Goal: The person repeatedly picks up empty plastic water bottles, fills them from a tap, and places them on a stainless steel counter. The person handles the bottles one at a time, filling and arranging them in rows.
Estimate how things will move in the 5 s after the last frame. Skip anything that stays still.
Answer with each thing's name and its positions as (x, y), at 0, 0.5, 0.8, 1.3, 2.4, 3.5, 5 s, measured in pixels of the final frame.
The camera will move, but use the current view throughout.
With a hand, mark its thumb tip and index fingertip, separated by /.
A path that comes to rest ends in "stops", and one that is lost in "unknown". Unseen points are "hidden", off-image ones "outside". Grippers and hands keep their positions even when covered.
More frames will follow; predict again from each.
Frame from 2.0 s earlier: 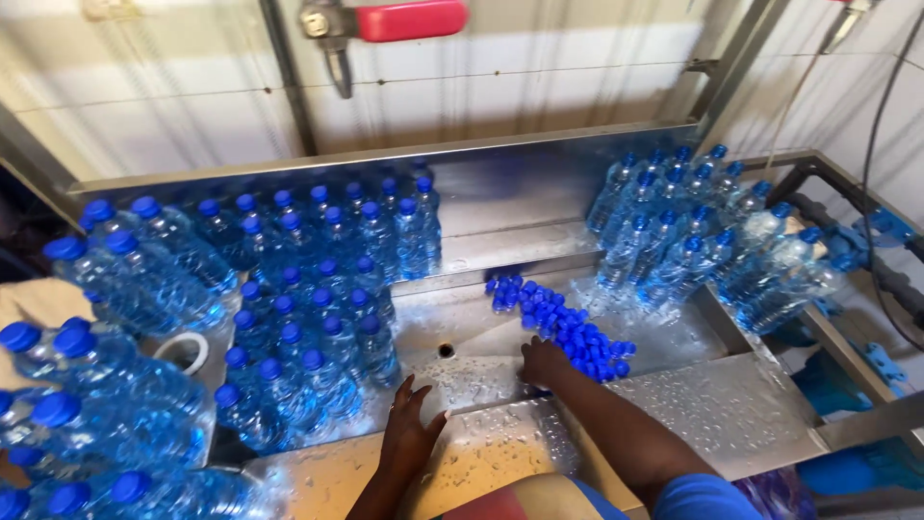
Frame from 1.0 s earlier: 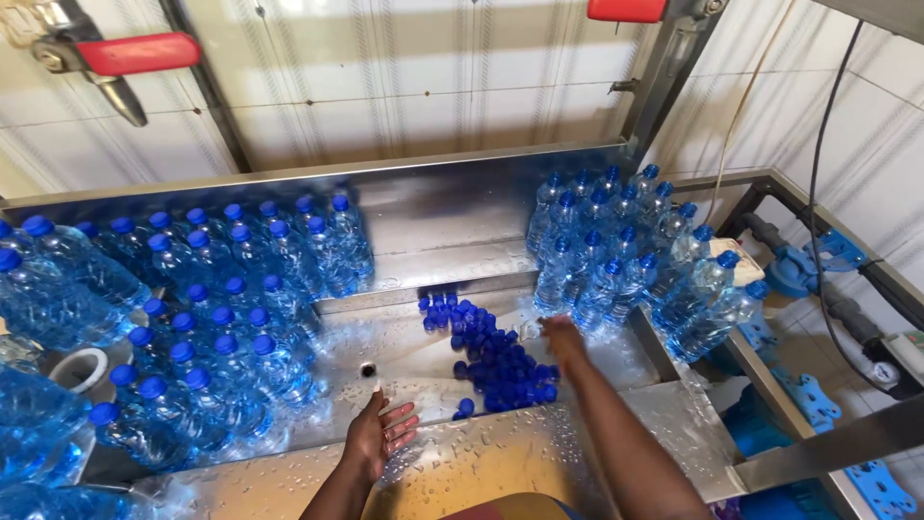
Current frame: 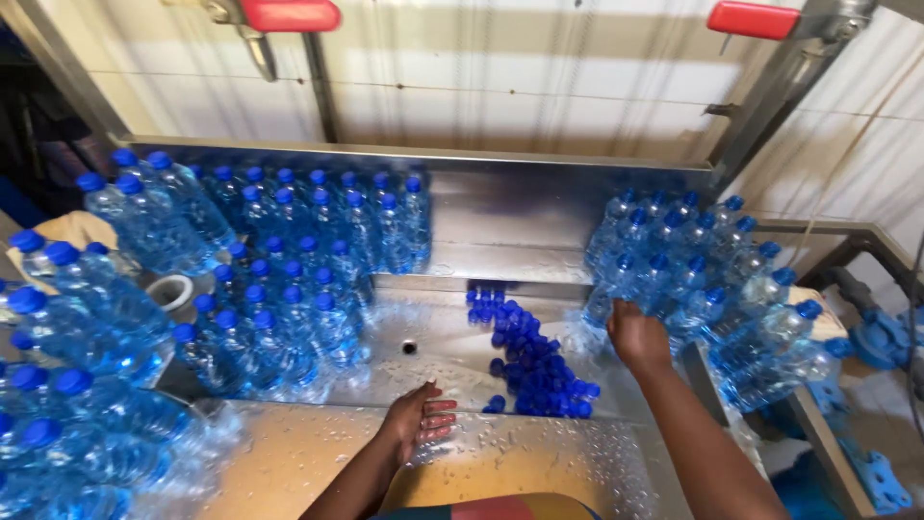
clear blue plastic bottle: (618, 341) (420, 395) (409, 402) (375, 392) (286, 354) stops
clear blue plastic bottle: (787, 373) (787, 373) (787, 373) (787, 373) (787, 373) (811, 384) (417, 357)
blue bottle cap: hidden (472, 364) (463, 381) (422, 374) (271, 323) stops
left hand: (432, 382)/(445, 395) (375, 383)/(390, 408) (360, 389)/(375, 395) (333, 383)/(347, 391) (356, 394)/(350, 373) (456, 400)/(451, 380) (354, 349)/(363, 361)
right hand: (618, 323)/(617, 319) (472, 389)/(478, 350) (479, 358)/(472, 360) (456, 352)/(466, 384) (476, 405)/(491, 374) (827, 343)/(842, 361) (492, 361)/(484, 321)

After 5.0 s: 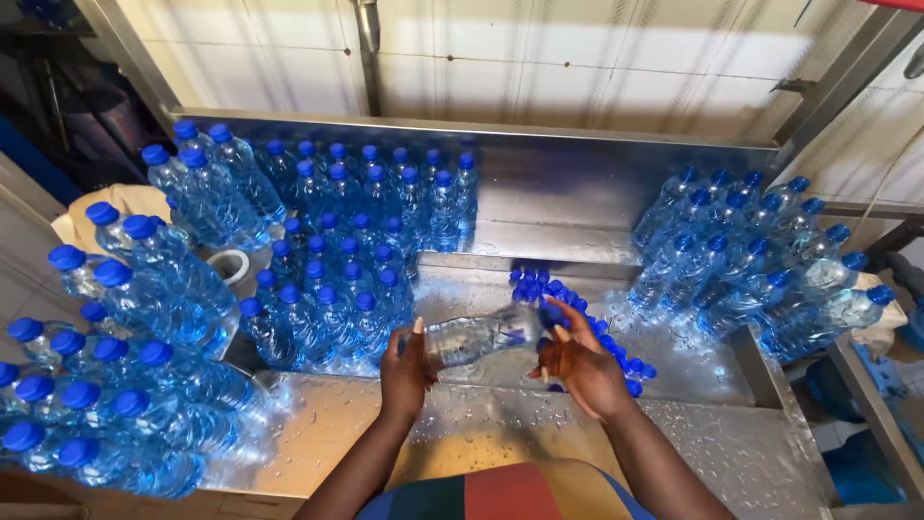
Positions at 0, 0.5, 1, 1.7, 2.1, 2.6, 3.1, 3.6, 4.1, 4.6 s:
clear blue plastic bottle: (484, 335) (474, 367) (467, 385) (428, 265) (439, 255) stops
clear blue plastic bottle: (660, 272) (660, 272) (660, 272) (660, 272) (660, 272) (660, 272) (664, 276) (658, 292) (514, 344) (492, 343)
blue bottle cap: (550, 313) (533, 356) hidden hidden (437, 231) stops
blue bottle cap: hidden hidden hidden hidden hidden hidden hidden hidden (580, 316) (557, 316)
left hand: (419, 327)/(426, 339) (417, 346)/(428, 355) (461, 421)/(441, 374) (422, 340)/(412, 292) (420, 343)/(407, 285) (408, 344)/(400, 286) (413, 343)/(406, 278) (416, 335)/(405, 274) (456, 331)/(477, 337) (440, 346)/(440, 346)
right hand: (562, 338)/(549, 299) (533, 332)/(526, 346) (536, 351)/(529, 372) (426, 249)/(447, 235) (519, 305)/(512, 292) (557, 288)/(569, 288) (680, 238)/(688, 242) (672, 252)/(682, 230) (564, 307)/(551, 294) (570, 321)/(549, 302)

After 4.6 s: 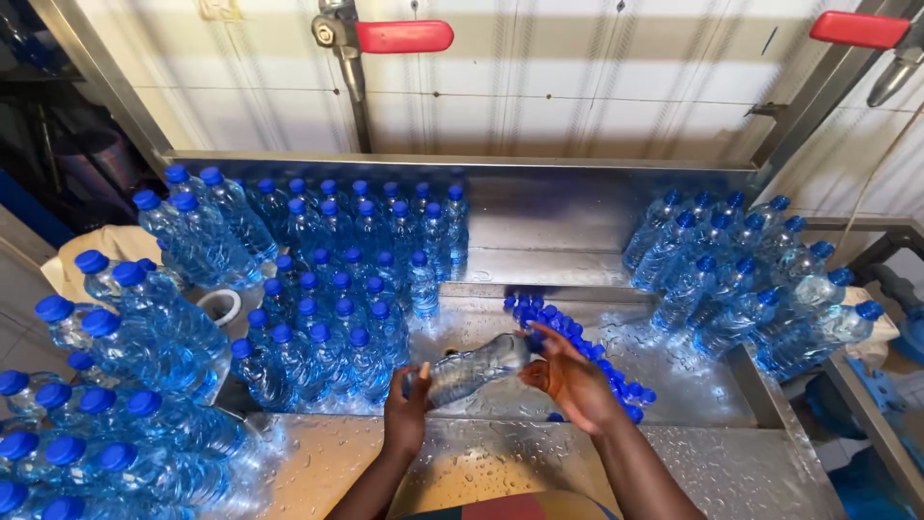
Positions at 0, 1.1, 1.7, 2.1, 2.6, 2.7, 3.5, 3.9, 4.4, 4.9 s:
clear blue plastic bottle: (474, 370) (483, 393) (422, 314) stops
clear blue plastic bottle: (660, 254) (660, 254) (660, 254) (660, 254) (660, 254) (662, 241) (649, 255) (510, 376) (468, 412) (458, 380)
blue bottle cap: (533, 342) (532, 392) (420, 287) stops
left hand: (423, 374)/(424, 373) (465, 413)/(448, 368) (423, 362)/(403, 310) (418, 372)/(396, 310) (408, 366)/(395, 304) (416, 359)/(399, 299) (455, 391)/(441, 333) (441, 374)/(450, 381) (418, 397)/(428, 404) (403, 374)/(405, 387)
right hand: (550, 345)/(530, 325) (530, 369)/(532, 371) (413, 293)/(428, 285) (504, 310)/(496, 300) (597, 244)/(611, 253) (655, 211)/(668, 209) (652, 219)/(656, 225) (558, 316)/(546, 326) (518, 370)/(538, 382) (527, 349)/(516, 351)

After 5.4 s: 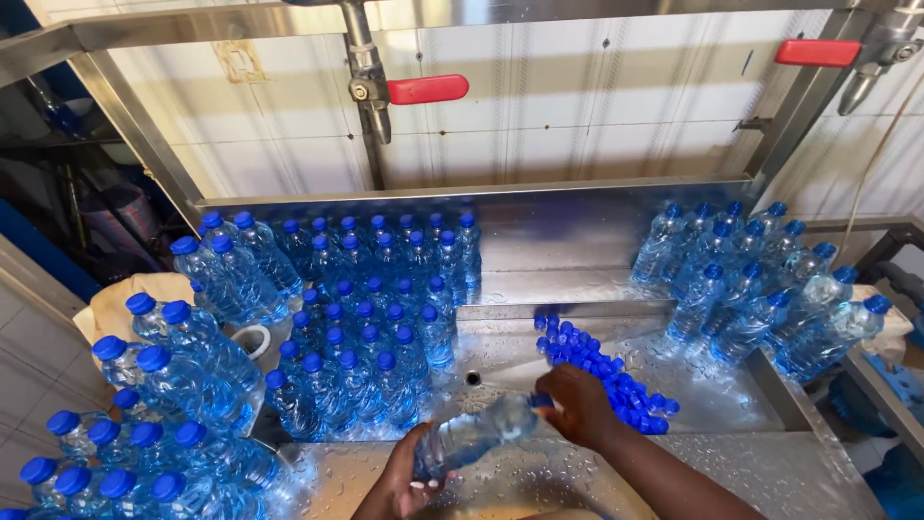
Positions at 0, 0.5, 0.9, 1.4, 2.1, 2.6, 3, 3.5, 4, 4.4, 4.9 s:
clear blue plastic bottle: (475, 435) (489, 394) (440, 369) stops
clear blue plastic bottle: (696, 303) (696, 303) (696, 303) (696, 303) (696, 303) (696, 303) (699, 308) (699, 319) (577, 383) (491, 433) (484, 442)
blue bottle cap: (541, 402) (477, 362) (437, 337) (439, 345) stops
blue bottle cap: hidden hidden hidden hidden hidden hidden hidden hidden (628, 361) (548, 409) (539, 426)
left hand: (430, 421)/(450, 440) (472, 429)/(442, 389) (483, 476)/(457, 429) (479, 486)/(451, 433) (477, 490)/(449, 439) (461, 488)/(442, 439) (463, 492)/(444, 443) (463, 491)/(443, 442) (472, 422)/(479, 415) (432, 430)/(444, 435) (426, 428)/(436, 444)
right hand: (539, 411)/(542, 403) (530, 347)/(528, 365) (421, 344)/(438, 330) (469, 403)/(470, 366) (543, 410)/(526, 376) (562, 351)/(556, 356) (717, 282)/(718, 259) (705, 279)/(713, 294) (606, 351)/(601, 341) (547, 426)/(535, 390) (544, 409)/(541, 418)

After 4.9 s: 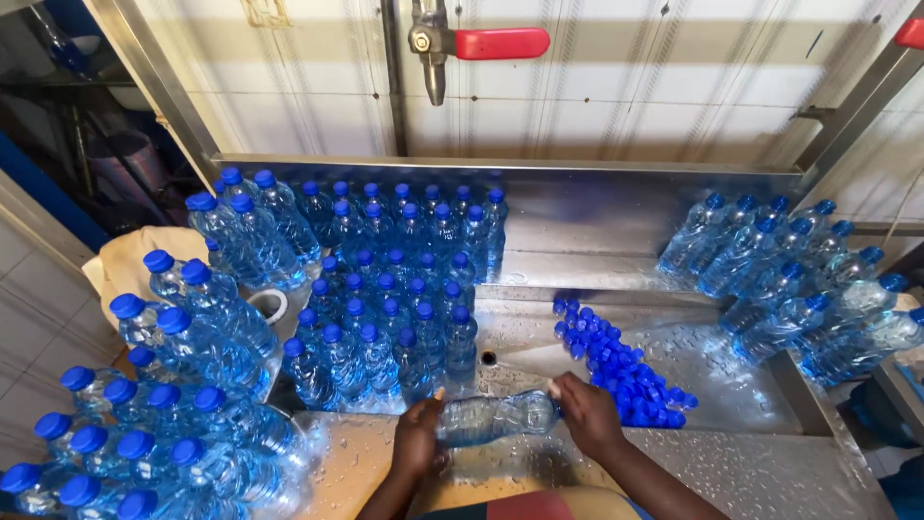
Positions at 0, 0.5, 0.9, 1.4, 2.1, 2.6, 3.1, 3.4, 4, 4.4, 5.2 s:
clear blue plastic bottle: (497, 416) (494, 416) (459, 386) stops
clear blue plastic bottle: (778, 329) (778, 329) (778, 329) (778, 329) (778, 329) (778, 329) (778, 329) (780, 335) (779, 338) (545, 437) (429, 443)
blue bottle cap: (556, 406) (550, 415) (463, 356) (454, 354) stops
blue bottle cap: hidden hidden hidden hidden hidden hidden (758, 337) (730, 352) (669, 382) (615, 410) (494, 397)
left hand: (438, 397)/(447, 413) (470, 430)/(457, 392) (466, 420)/(456, 392) (485, 436)/(471, 399) (537, 439)/(532, 406) (554, 444)/(544, 418) (554, 443)/(544, 418) (555, 450)/(546, 422) (543, 457)/(532, 431) (472, 419)/(493, 416) (363, 434)/(382, 445)
right hand: (559, 390)/(554, 397) (544, 382)/(540, 422) (450, 359)/(463, 358) (594, 389)/(587, 377) (683, 380)/(674, 383) (623, 383)/(608, 394) (737, 334)/(749, 336) (785, 297)/(793, 296) (789, 317)/(788, 314) (610, 410)/(583, 394) (486, 408)/(506, 400)

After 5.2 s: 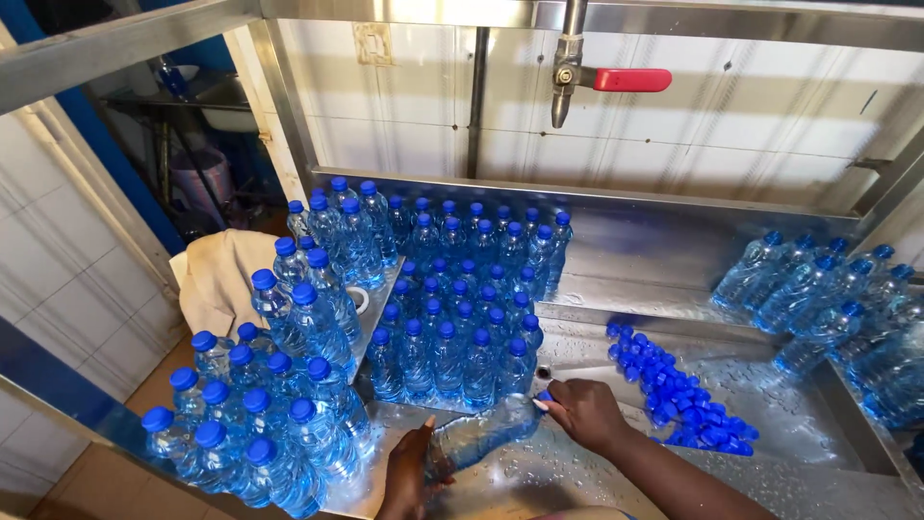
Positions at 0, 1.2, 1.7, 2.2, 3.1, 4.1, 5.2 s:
clear blue plastic bottle: (485, 432) (461, 427) (385, 414) (381, 403) stops
clear blue plastic bottle: outside outside outside outside (900, 405) outside (586, 451)
blue bottle cap: (544, 399) (521, 396) (384, 379) (365, 367) stops
blue bottle cap: hidden hidden hidden (660, 442) hidden hidden (623, 417)
left hand: (427, 416)/(440, 431) (451, 469)/(422, 431) (425, 459)/(437, 428) (464, 444)/(464, 414) (618, 456)/(615, 437) (634, 460)/(632, 443) (514, 448)/(521, 459)
right hand: (540, 404)/(557, 401) (508, 376)/(518, 395) (387, 399)/(411, 393) (663, 440)/(657, 433) (897, 374)/(919, 356) (887, 377)/(884, 363) (620, 387)/(610, 412)

